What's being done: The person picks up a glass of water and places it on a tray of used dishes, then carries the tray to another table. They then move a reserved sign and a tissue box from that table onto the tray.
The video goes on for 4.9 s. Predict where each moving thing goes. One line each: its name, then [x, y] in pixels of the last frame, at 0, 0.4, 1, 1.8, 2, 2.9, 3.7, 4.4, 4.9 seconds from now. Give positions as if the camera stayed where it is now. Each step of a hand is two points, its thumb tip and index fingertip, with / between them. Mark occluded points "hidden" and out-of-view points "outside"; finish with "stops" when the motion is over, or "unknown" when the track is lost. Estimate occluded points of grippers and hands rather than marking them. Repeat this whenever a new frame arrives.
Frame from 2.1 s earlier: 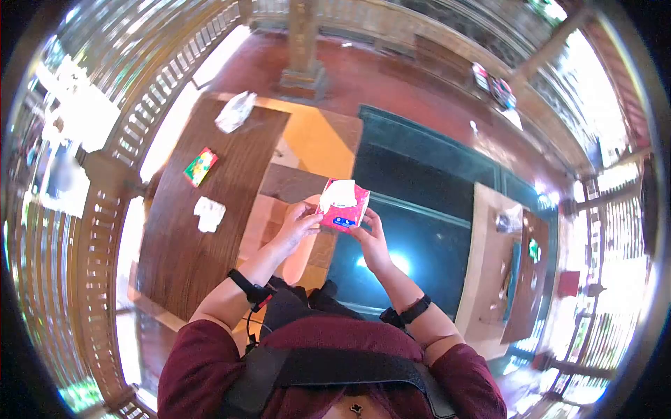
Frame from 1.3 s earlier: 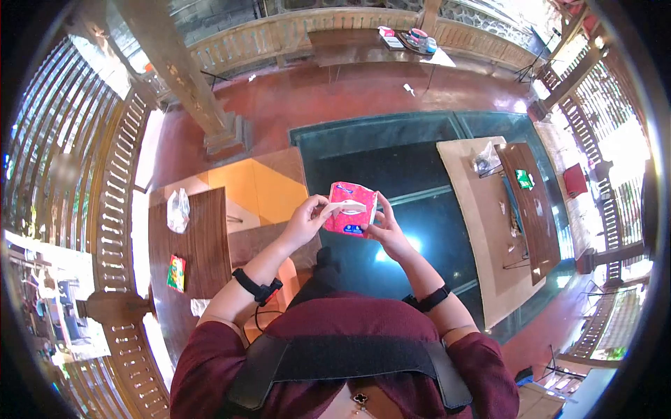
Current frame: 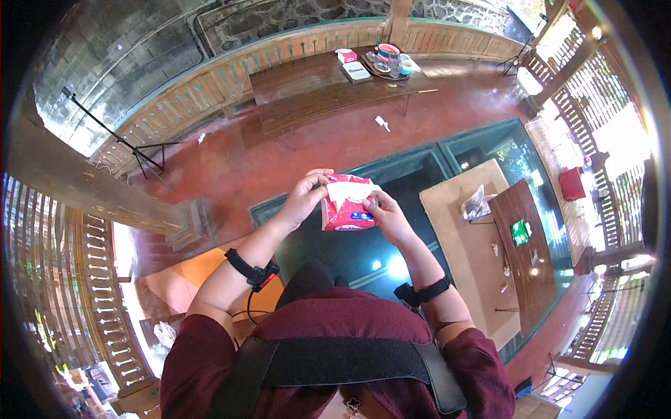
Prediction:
red tissue pack: [348, 204] [340, 122] [350, 61] [333, 40] [330, 48] [333, 59] stops
left hand: [328, 187]/[330, 188] [321, 101]/[323, 104] [342, 57]/[338, 60] [332, 41]/[329, 40] [330, 48]/[327, 47] [331, 62]/[327, 62] [334, 63]/[330, 64] [371, 73]/[368, 78] [423, 113]/[422, 115]
right hand: [367, 201]/[362, 196] [355, 119]/[352, 119] [363, 55]/[370, 56] [343, 45]/[343, 43] [339, 53]/[338, 52] [344, 55]/[346, 52] [361, 63]/[361, 62] [402, 147]/[398, 149] [417, 173]/[411, 176]

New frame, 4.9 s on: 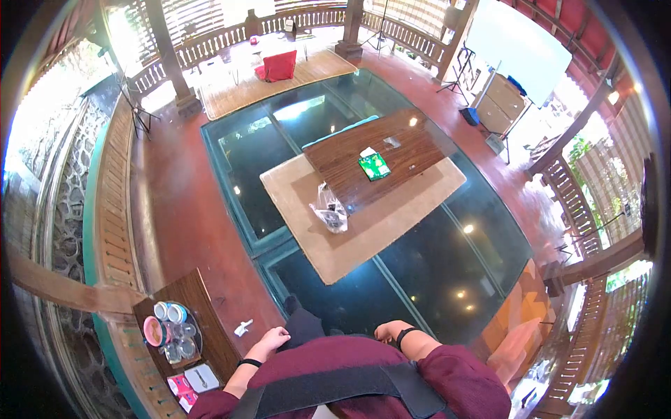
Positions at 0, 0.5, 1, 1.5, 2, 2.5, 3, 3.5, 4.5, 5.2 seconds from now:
left hand: [288, 338]/[286, 336] [239, 273]/[242, 277] [228, 214]/[229, 217] [226, 127]/[229, 131] [207, 121]/[208, 125] [232, 78]/[236, 78] [247, 60]/[248, 62] [258, 51]/[257, 54] [288, 41]/[287, 44] [288, 22]/[287, 24]
right hand: [378, 341]/[379, 344] [335, 251]/[334, 254] [317, 180]/[317, 184] [293, 128]/[292, 131] [270, 94]/[268, 97] [284, 81]/[282, 84] [286, 60]/[284, 63] [296, 47]/[296, 50] [321, 21]/[322, 23] [297, 21]/[297, 22]

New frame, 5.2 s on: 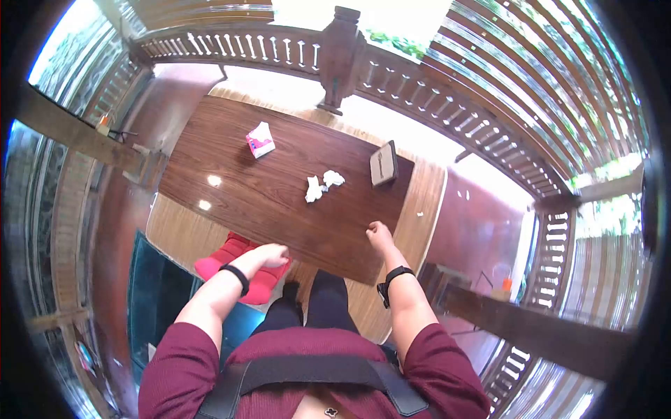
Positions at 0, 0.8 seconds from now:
left hand: [287, 261]/[286, 257] [319, 203]/[317, 200]
right hand: [368, 230]/[372, 226] [388, 173]/[390, 171]

